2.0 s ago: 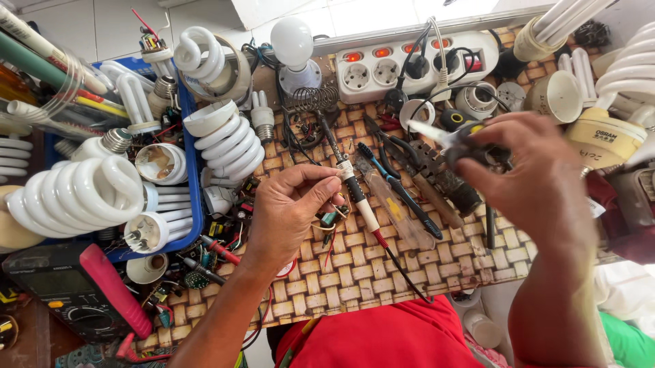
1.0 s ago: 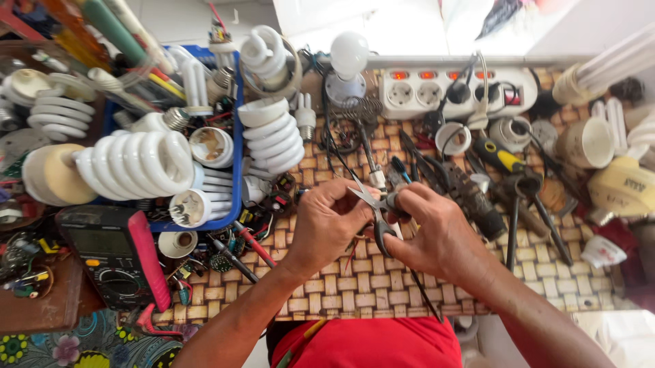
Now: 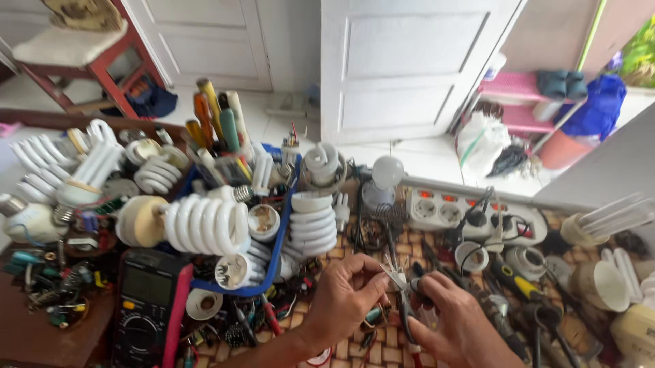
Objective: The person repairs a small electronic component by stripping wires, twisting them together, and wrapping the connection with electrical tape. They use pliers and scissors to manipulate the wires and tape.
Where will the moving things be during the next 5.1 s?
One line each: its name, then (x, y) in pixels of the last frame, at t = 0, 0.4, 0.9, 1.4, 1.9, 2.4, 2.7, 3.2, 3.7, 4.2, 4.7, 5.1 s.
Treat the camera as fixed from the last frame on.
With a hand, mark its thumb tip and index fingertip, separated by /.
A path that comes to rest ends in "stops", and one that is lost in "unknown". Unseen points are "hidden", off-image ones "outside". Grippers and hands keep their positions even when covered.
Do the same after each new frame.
small circuit board with wires: (375, 315) (377, 313) (375, 305) (364, 306) (366, 306) (367, 306) hidden hidden hidden hidden (367, 307) (368, 306)
left hand: (389, 277)/(389, 280) (383, 286)/(383, 289) (386, 287)/(386, 283) (388, 296)/(389, 287) (388, 301)/(393, 290) (396, 305)/(393, 288) (393, 299)/(385, 300) (391, 295)/(380, 303) (386, 287)/(390, 282) (387, 298)/(390, 295) (388, 297)/(391, 292) (395, 301)/(389, 303)
right hand: (412, 317)/(425, 314) (410, 329)/(422, 314) (412, 326)/(428, 327) (397, 324)/(422, 321) (397, 335)/(423, 316) (398, 331)/(423, 325) (397, 340)/(426, 331) (407, 335)/(425, 333) (402, 332)/(427, 329) (400, 334)/(425, 320) (403, 331)/(421, 326) (402, 338)/(419, 330)

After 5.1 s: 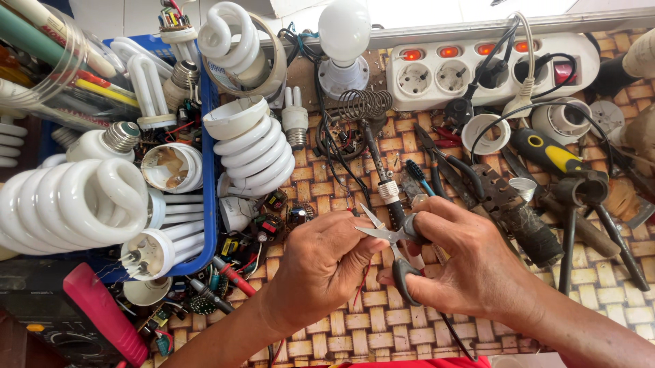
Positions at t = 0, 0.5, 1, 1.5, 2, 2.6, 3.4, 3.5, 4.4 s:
black-handled scissors: (395, 238) (394, 238) (451, 225) (399, 229) (481, 165) (490, 170) (477, 162) stops
small circuit board with wires: (345, 254) (345, 252) (345, 250) (338, 239) (332, 227) (325, 240) (308, 249) (308, 250) hidden
black wire with thick taped end: hidden hidden hidden (358, 266) (358, 266) (358, 266) (354, 273) (353, 269) (368, 232)
left hand: (380, 242)/(374, 242) (380, 244)/(369, 254) (372, 229)/(374, 212) (358, 225)/(369, 217) (327, 196)/(345, 200) (329, 219)/(325, 229) (329, 220)/(328, 223) (331, 221)/(329, 226) (342, 252)/(360, 225)
right hand: (399, 270)/(420, 258) (389, 271)/(422, 258) (422, 234)/(442, 219) (416, 261)/(423, 236) (489, 186)/(514, 171) (501, 181)/(512, 182) (375, 270)/(355, 264) (368, 271)/(349, 257) (374, 234)/(371, 226)

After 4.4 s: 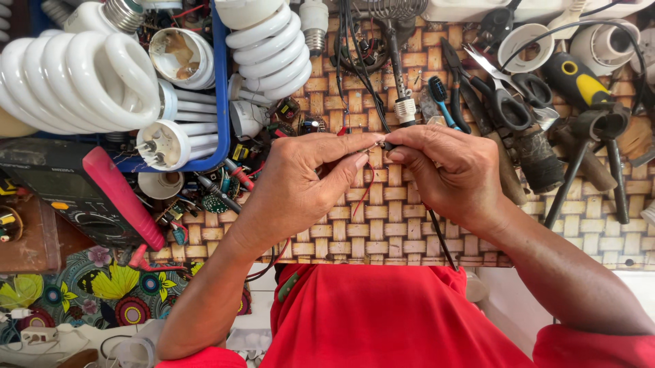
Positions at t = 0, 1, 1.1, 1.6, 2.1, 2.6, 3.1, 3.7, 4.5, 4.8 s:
small circuit board with wires: hidden (334, 163) (339, 158) (344, 165) (358, 159) (350, 161) (342, 178) (337, 160) (345, 156) (344, 143)
black wire with thick taped end: (387, 145) (384, 143) (388, 141) (391, 135) (389, 138) (394, 137) (414, 172) stops
left hand: (362, 160)/(382, 135) (359, 158)/(380, 134) (368, 159)/(377, 135) (293, 184)/(330, 138) (363, 181)/(377, 174) (356, 176)/(363, 175) (357, 163)/(364, 155) (357, 139)/(357, 135) (359, 134)/(365, 136) (347, 174)/(352, 169)
right hand: (392, 148)/(390, 140) (392, 150)/(389, 138) (394, 147)/(388, 135) (395, 144)/(391, 130) (392, 147)/(390, 132) (396, 141)/(390, 126) (357, 165)/(357, 160) (383, 133)/(383, 136) (395, 127)/(393, 129) (384, 171)/(379, 171)

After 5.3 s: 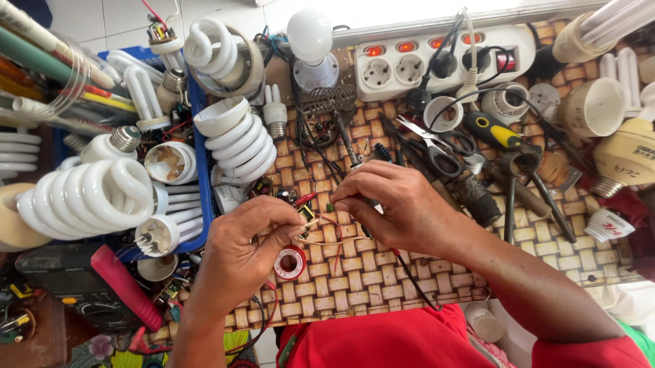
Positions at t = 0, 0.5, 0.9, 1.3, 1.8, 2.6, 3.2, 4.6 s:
small circuit board with wires: (306, 216) (321, 215) (324, 216) (324, 216) (325, 214) (298, 225) (284, 227) (277, 227)
black power plug: (419, 99) (437, 71) (427, 74) (419, 62) (410, 68) (405, 70) stops
left hand: (299, 226)/(300, 225) (339, 173)/(340, 171) (342, 173)/(344, 172) (346, 171)/(346, 170) (344, 167)/(344, 166) (296, 209)/(299, 205) (279, 212)/(280, 211) (265, 192)/(268, 190)
right hand: (337, 200)/(336, 203) (419, 94)/(422, 80) (421, 79)/(421, 68) (408, 59)/(404, 51) (407, 66)/(406, 62) (384, 137)/(379, 134) (340, 165)/(350, 170) (323, 167)/(312, 158)

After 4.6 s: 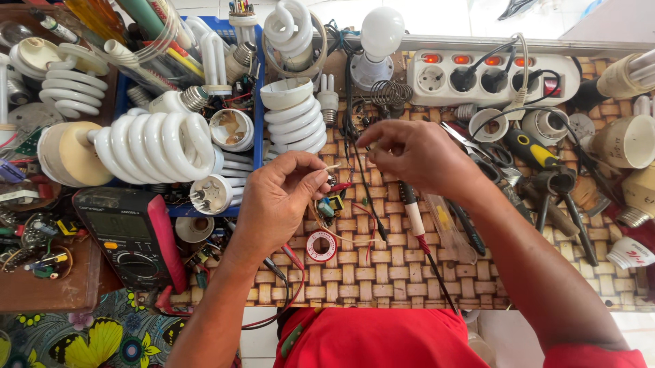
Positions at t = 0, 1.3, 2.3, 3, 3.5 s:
small circuit board with wires: (330, 205) (336, 202) (336, 204) (337, 180) (337, 176)
thin black wire with bare tip: (360, 146) (346, 155) (352, 154) (380, 163) (396, 151)
left hand: (324, 170)/(326, 170) (323, 161)/(325, 158) (329, 163)/(329, 162) (311, 128)/(311, 126) (305, 120)/(305, 121)
right hand: (375, 158)/(364, 148) (355, 154)/(352, 150) (359, 152)/(357, 148) (387, 155)/(382, 155) (412, 148)/(409, 151)

